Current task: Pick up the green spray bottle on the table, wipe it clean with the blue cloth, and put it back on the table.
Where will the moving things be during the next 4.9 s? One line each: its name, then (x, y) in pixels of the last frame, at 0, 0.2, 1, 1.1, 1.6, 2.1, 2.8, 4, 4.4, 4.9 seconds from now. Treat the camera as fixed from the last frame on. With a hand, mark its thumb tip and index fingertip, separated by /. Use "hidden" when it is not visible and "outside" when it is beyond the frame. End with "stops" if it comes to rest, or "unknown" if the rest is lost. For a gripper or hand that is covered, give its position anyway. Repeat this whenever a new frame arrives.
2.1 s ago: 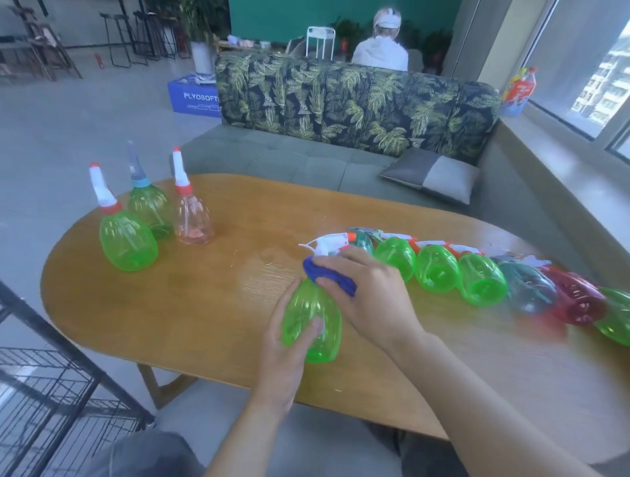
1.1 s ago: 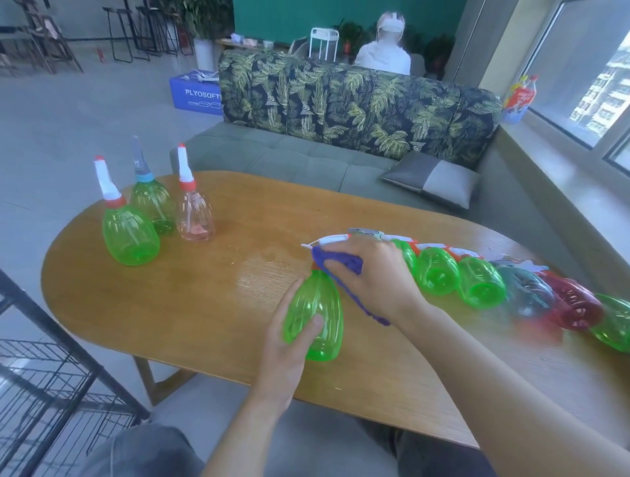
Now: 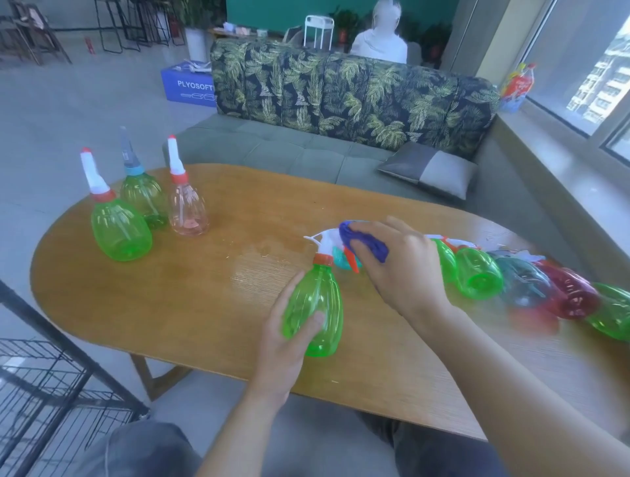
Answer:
green spray bottle: (317, 300) (309, 293) (314, 293) (308, 288) (381, 92) hidden hidden hidden hidden hidden
blue cloth: (362, 241) (359, 267) (379, 247) (388, 246) (427, 227) hidden hidden hidden hidden hidden
left hand: (328, 311)/(307, 270) (320, 307)/(299, 268) (323, 310)/(302, 270) (312, 302)/(291, 265) (334, 145)/(298, 96) unknown
right hand: (359, 243)/(354, 228) (357, 267)/(350, 254) (368, 231)/(364, 217) (376, 232)/(372, 219) (392, 196)/(385, 167) unknown

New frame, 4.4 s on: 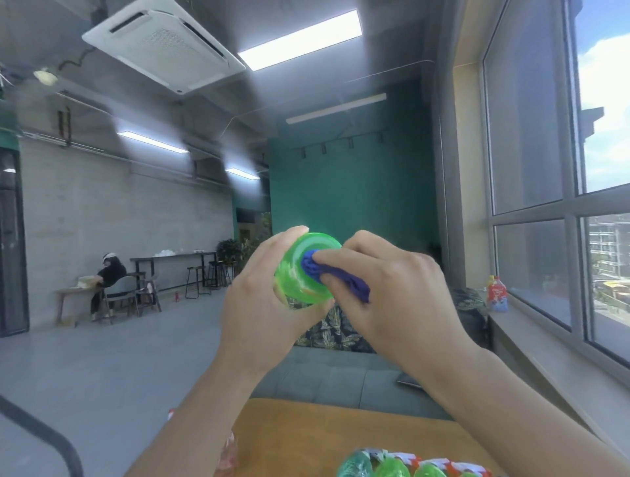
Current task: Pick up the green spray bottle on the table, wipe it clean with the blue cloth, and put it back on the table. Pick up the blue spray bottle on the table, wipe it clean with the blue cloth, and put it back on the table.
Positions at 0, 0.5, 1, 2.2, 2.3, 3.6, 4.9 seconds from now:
green spray bottle: (303, 268) (305, 281) (284, 347) outside outside (208, 470) (208, 470)
blue cloth: (337, 274) (367, 303) (328, 386) outside outside outside outside
teal-blue spray bottle: (355, 465) (355, 465) (355, 465) (355, 465) (355, 465) (355, 465) outside
left hand: (333, 296)/(304, 229) (318, 319)/(297, 254) (281, 358)/(269, 343) outside/(209, 471) outside/(204, 468) (304, 467)/(278, 433) outside
right hand: (330, 269)/(318, 260) (349, 275)/(345, 263) (315, 361)/(311, 352) outside/(244, 476) outside/(240, 475) (309, 454)/(309, 444) outside

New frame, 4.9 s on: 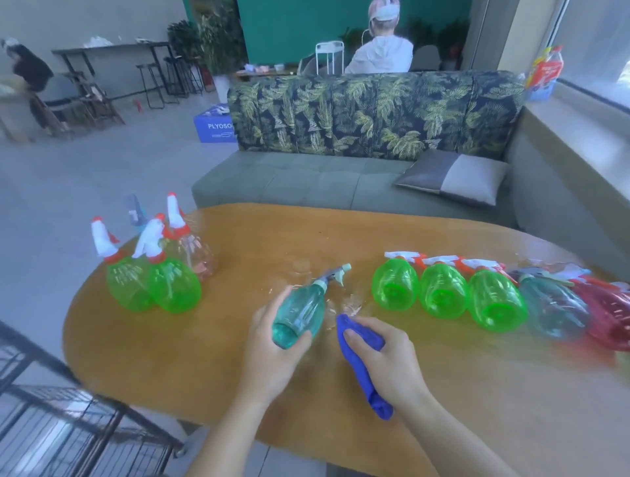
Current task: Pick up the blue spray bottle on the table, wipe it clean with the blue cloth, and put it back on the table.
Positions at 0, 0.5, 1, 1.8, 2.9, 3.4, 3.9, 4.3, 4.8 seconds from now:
blue cloth: (359, 361) (334, 376) (353, 381) (307, 346) (289, 370) (315, 354) (288, 438) (337, 404) (328, 387)
teal-blue spray bottle: (303, 310) (285, 317) (301, 345) (282, 374) (275, 364) (290, 371) (285, 363) (291, 362) (293, 359)
left hand: (307, 335)/(292, 288) (297, 336)/(276, 296) (305, 358)/(287, 318) (269, 362)/(286, 326) (243, 362)/(277, 324) (252, 362)/(287, 327) (244, 360)/(283, 326) (304, 381)/(281, 324) (277, 364)/(280, 325)
right hand: (349, 331)/(345, 321) (324, 345)/(318, 333) (346, 353)/(339, 337) (294, 340)/(286, 318) (283, 375)/(274, 346) (306, 334)/(297, 310) (291, 441)/(275, 412) (338, 364)/(328, 343) (325, 357)/(317, 327)

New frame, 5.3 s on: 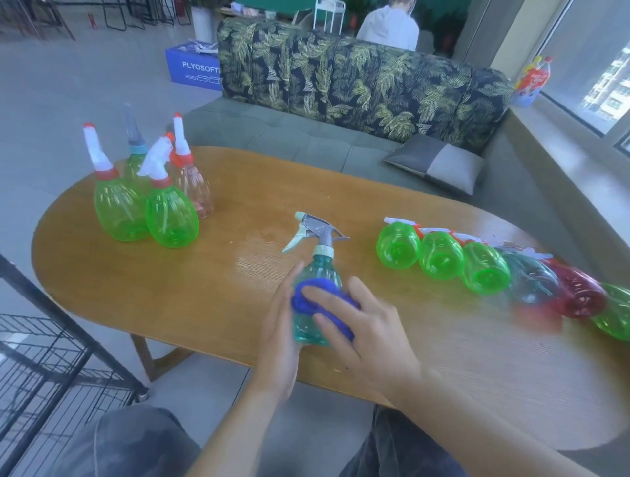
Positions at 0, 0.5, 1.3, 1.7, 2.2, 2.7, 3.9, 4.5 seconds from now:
blue cloth: (324, 303) (350, 282) (342, 289) (325, 340) (425, 293) (573, 287) (551, 277) (497, 298)
teal-blue spray bottle: (317, 290) (326, 298) (319, 294) (325, 284) (381, 234) (532, 200) (505, 301) (458, 306)
left hand: (295, 284)/(305, 261) (304, 290)/(318, 262) (299, 284)/(311, 258) (301, 276)/(312, 249) (408, 259)/(364, 196) (537, 204)/(516, 146) (469, 265)/(485, 229) (428, 284)/(445, 256)
right hand: (322, 306)/(311, 284) (343, 265)/(334, 246) (336, 279)/(326, 257) (333, 346)/(319, 318) (440, 249)/(417, 233) outside/(594, 199) (567, 262)/(519, 227) (497, 269)/(473, 244)

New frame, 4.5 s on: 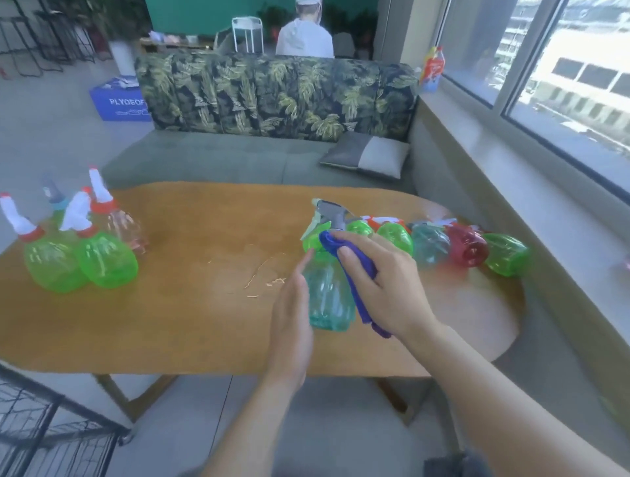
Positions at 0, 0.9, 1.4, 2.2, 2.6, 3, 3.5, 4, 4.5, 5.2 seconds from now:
blue cloth: (354, 268) (376, 341) (376, 343) (344, 356) (366, 323) (380, 322) (336, 355) (374, 330) (367, 338) (334, 337)
teal-blue spray bottle: (330, 280) (339, 303) (344, 311) (334, 308) (349, 327) (347, 316) (333, 303) (339, 301) (338, 303) (332, 295)
left hand: (303, 269)/(318, 246) (351, 316)/(325, 278) (344, 303)/(333, 277) (315, 303)/(319, 280) (334, 314)/(341, 293) (332, 306)/(338, 286) (312, 297)/(319, 274) (359, 313)/(329, 272) (345, 309)/(331, 275) (318, 296)/(317, 272)
right hand: (347, 247)/(334, 232) (379, 309)/(366, 293) (377, 313)/(370, 293) (345, 358)/(332, 339) (364, 324)/(356, 302) (379, 315)/(371, 291) (335, 357)/(325, 336) (378, 300)/(363, 295) (369, 313)/(361, 294) (335, 343)/(324, 323)

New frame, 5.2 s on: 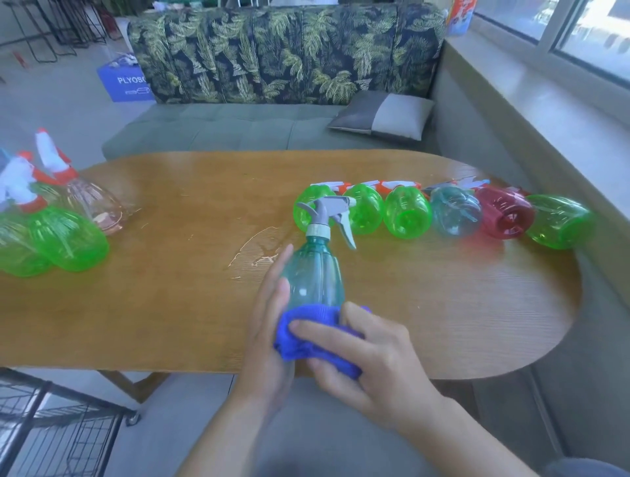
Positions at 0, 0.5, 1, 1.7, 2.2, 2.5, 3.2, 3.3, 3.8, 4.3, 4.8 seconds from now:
blue cloth: (313, 334) (380, 301) (323, 342) (310, 350) (364, 327) (370, 321) (336, 298) (315, 320) (353, 294) (373, 289) (338, 314)
teal-blue spray bottle: (315, 275) (347, 316) (319, 282) (308, 281) (324, 288) (329, 279) (323, 283) (313, 273) (326, 292) (341, 298) (319, 277)
left hand: (293, 278)/(296, 245) (340, 304)/(345, 267) (299, 281)/(303, 247) (285, 273)/(291, 243) (337, 302)/(316, 248) (317, 283)/(308, 242) (307, 275)/(312, 245) (292, 273)/(299, 240) (317, 276)/(323, 246) (335, 287)/(338, 252) (290, 266)/(301, 242)
right hand: (314, 341)/(299, 315) (374, 287)/(361, 263) (325, 343)/(313, 316) (312, 355)/(301, 322) (371, 287)/(347, 282) (380, 281)/(359, 275) (337, 302)/(327, 270) (315, 330)/(305, 297) (349, 292)/(340, 263) (373, 274)/(363, 248) (341, 313)/(328, 293)

